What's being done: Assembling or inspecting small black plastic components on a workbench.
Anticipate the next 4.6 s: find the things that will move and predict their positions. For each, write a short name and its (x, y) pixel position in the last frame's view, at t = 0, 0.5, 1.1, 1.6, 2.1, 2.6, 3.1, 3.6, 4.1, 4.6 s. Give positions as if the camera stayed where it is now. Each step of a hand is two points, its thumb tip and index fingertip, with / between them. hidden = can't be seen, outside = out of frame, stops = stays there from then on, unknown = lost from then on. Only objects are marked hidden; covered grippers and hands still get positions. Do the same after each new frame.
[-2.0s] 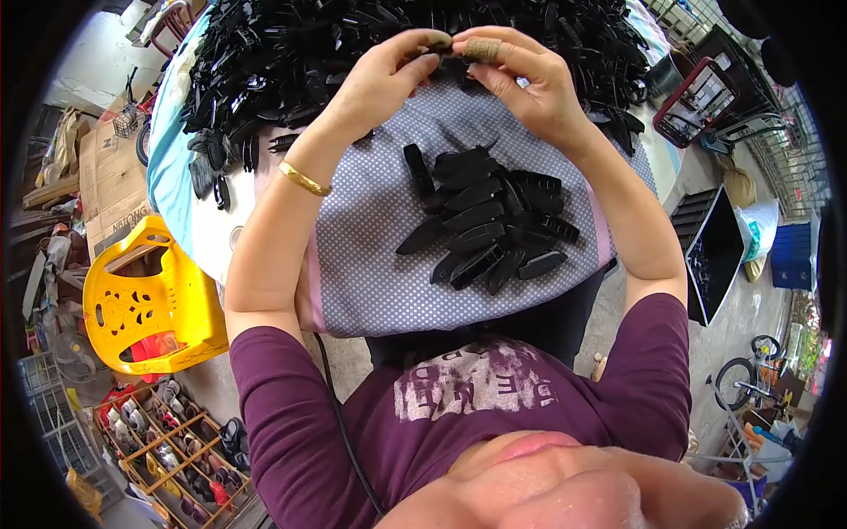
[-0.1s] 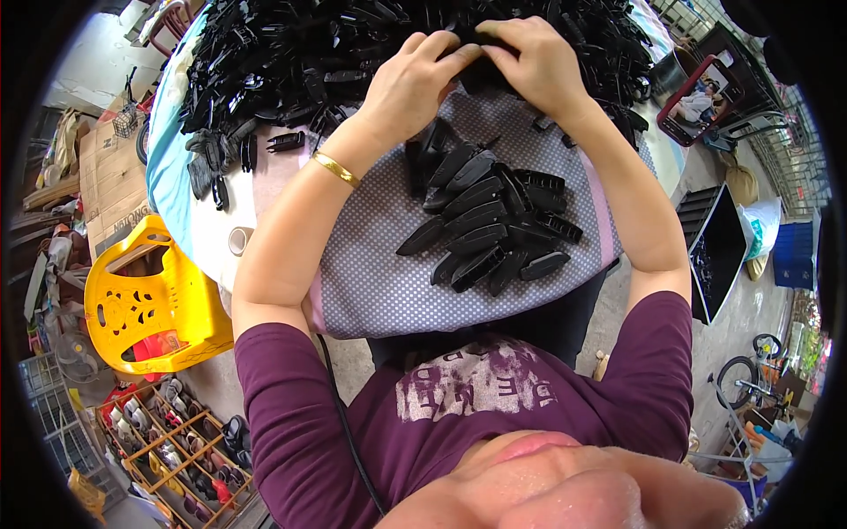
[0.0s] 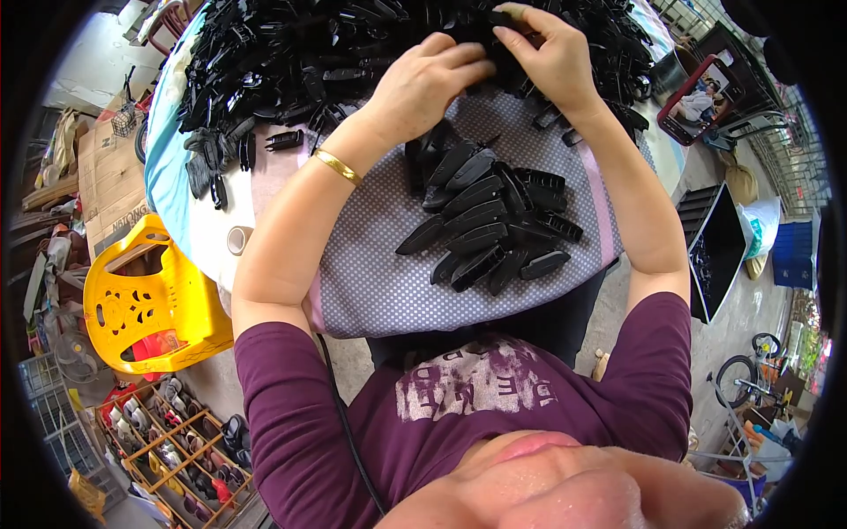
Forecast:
black plastic hair clip: (479, 69) (449, 57) (464, 53) (461, 61) (478, 189) (462, 215) stops
black plastic hair clip: hidden hidden hidden hidden hidden (487, 69) (461, 66) (452, 65) (453, 69) (453, 81)
left hand: (454, 82)/(484, 62) (462, 71)/(455, 44) (454, 55)/(459, 36) (451, 50)/(466, 34) (499, 181)/(501, 163) (487, 78)/(477, 54) (448, 69)/(451, 46) (443, 71)/(449, 39) (445, 66)/(447, 41) (433, 68)/(451, 49)
right hand: (502, 33)/(501, 8) (477, 51)/(469, 37) (471, 55)/(470, 44) (458, 86)/(459, 69) (560, 94)/(548, 79) (517, 86)/(509, 66) (491, 47)/(468, 16) (471, 66)/(460, 55) (462, 79)/(468, 61) (444, 111)/(462, 88)

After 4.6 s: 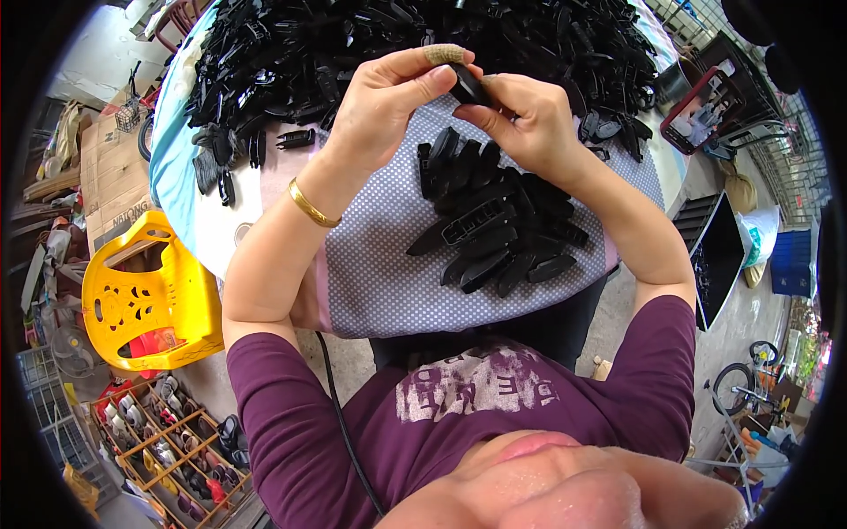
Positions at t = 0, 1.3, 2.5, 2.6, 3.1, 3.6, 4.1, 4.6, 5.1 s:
black plastic hair clip: (468, 86) (490, 185) (490, 185) (490, 185) (490, 185) hidden hidden hidden hidden
black plastic hair clip: hidden (432, 48) (441, 68) (442, 72) (467, 148) (481, 246) stops
black plastic hair clip: hidden hidden hidden hidden hidden (391, 105) (442, 68) (446, 67) (442, 75)
left hand: (449, 73)/(467, 55) (406, 64)/(420, 42) (414, 58)/(430, 38) (414, 60)/(433, 42) (473, 166)/(500, 118) (387, 112)/(398, 93) (428, 69)/(431, 47) (427, 64)/(437, 43) (425, 64)/(439, 44)
right hand: (457, 115)/(474, 94) (460, 56)/(448, 34) (434, 103)/(431, 83) (433, 105)/(430, 85) (533, 33)/(527, 11) (535, 36)/(533, 21) (462, 57)/(444, 45) (448, 69)/(450, 48) (448, 110)/(447, 79)

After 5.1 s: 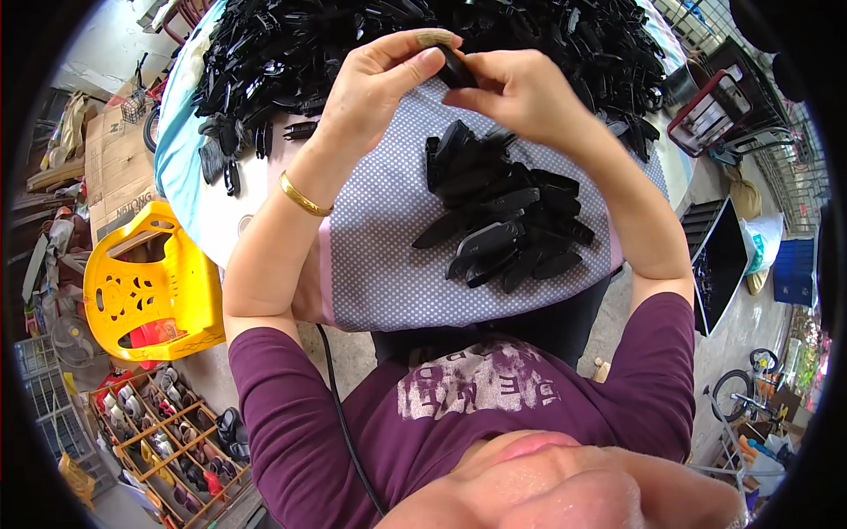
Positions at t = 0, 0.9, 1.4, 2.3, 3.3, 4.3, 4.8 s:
black plastic hair clip: (455, 69) (502, 174) (502, 174) (502, 174) hidden hidden hidden
black plastic hair clip: hidden (495, 64) (459, 52) (466, 61) (477, 164) stops
left hand: (439, 57)/(453, 38) (489, 67)/(489, 49) (445, 53)/(461, 31) (443, 54)/(456, 27) (478, 94)/(498, 71) (442, 55)/(443, 37) (447, 53)/(452, 34)
right hand: (459, 104)/(459, 74) (520, 38)/(504, 22) (480, 56)/(462, 40) (453, 89)/(455, 58) (509, 17)/outside (466, 73)/(466, 45) (469, 75)/(472, 52)

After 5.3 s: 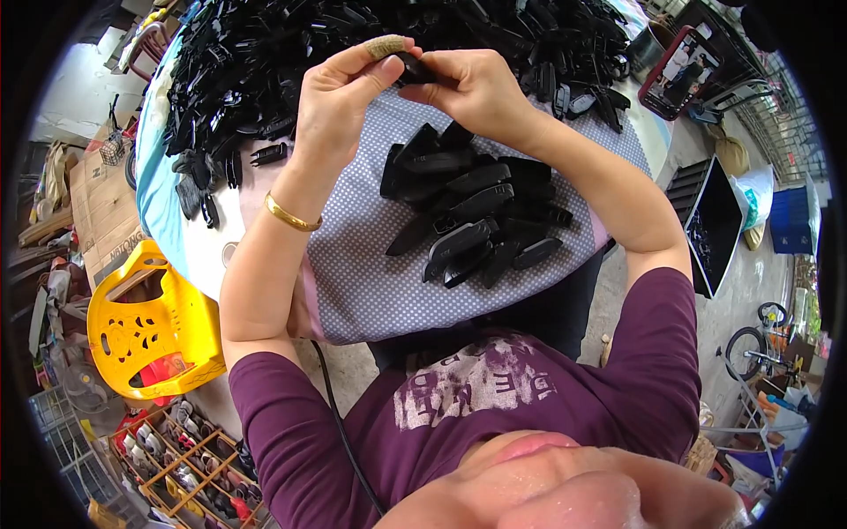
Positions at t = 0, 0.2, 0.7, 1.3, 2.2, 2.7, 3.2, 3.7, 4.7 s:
black plastic hair clip: (412, 69) (404, 68) (443, 183) stops
black plastic hair clip: hidden hidden hidden (393, 52) (408, 62) (412, 67) (416, 144) stops
black plastic hair clip: hidden hidden hidden hidden hidden hidden hidden (486, 39) (414, 52)
left hand: (394, 61)/(404, 39) (393, 58)/(403, 38) (391, 88)/(410, 69) (386, 60)/(377, 33) (389, 54)/(397, 33) (396, 57)/(406, 41) (429, 90)/(436, 67) (478, 71)/(485, 66) (387, 40)/(401, 31)
right hand: (406, 95)/(403, 68) (420, 93)/(408, 61) (433, 71)/(433, 40) (417, 69)/(415, 47) (408, 92)/(410, 58) (415, 103)/(415, 71) (483, 5)/outside outside (433, 48)/(421, 38)

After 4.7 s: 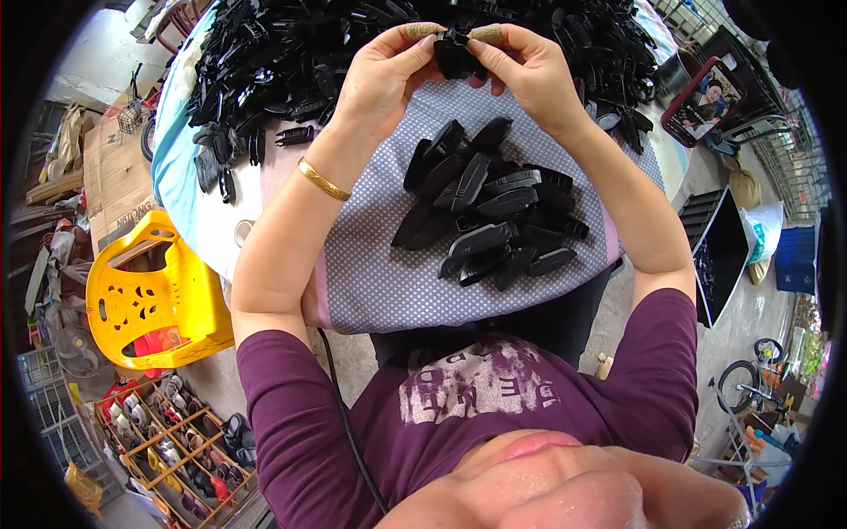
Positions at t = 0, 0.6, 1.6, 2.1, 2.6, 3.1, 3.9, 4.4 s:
black plastic hair clip: (454, 53) (453, 48) (451, 151) (451, 151) (451, 151) (451, 151) (451, 151) hidden
black plastic hair clip: hidden hidden hidden (515, 56) (445, 52) (451, 53) (452, 68) (522, 166)
left hand: (427, 38)/(441, 31) (438, 35)/(453, 19) (488, 130)/(491, 107) (504, 73)/(505, 56) (415, 44)/(441, 35) (441, 60)/(440, 36) (446, 62)/(449, 41) (500, 164)/(505, 127)
right hand: (471, 51)/(460, 40) (464, 56)/(470, 43) (522, 43)/(536, 33) (513, 13)/outside (460, 65)/(453, 33) (470, 63)/(464, 37) (443, 101)/(441, 70) (471, 21)/(471, 11)

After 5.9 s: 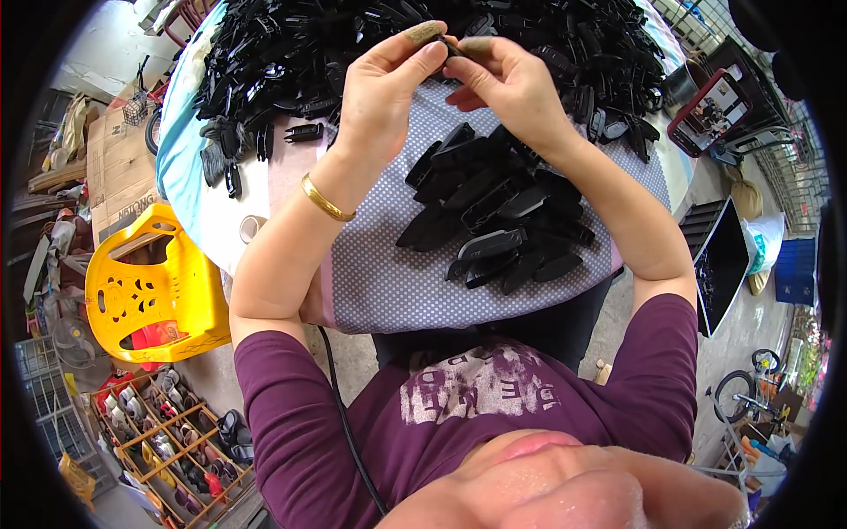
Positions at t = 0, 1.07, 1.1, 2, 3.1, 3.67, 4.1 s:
black plastic hair clip: (447, 50) (445, 171) (445, 171) (445, 171) (445, 171) (445, 171) hidden
black plastic hair clip: hidden hidden hidden (452, 58) (468, 63) (465, 47) (471, 81)
left hand: (432, 45)/(442, 28) (452, 79)/(468, 56) (448, 81)/(465, 58) (440, 53)/(433, 33) (436, 48)/(454, 31) (454, 49)/(471, 26) (502, 80)/(497, 67)
right hand: (452, 66)/(450, 54) (496, 0)/outside outside (466, 54)/(453, 46) (445, 86)/(450, 67) (446, 75)/(429, 66) (458, 158)/(435, 6)

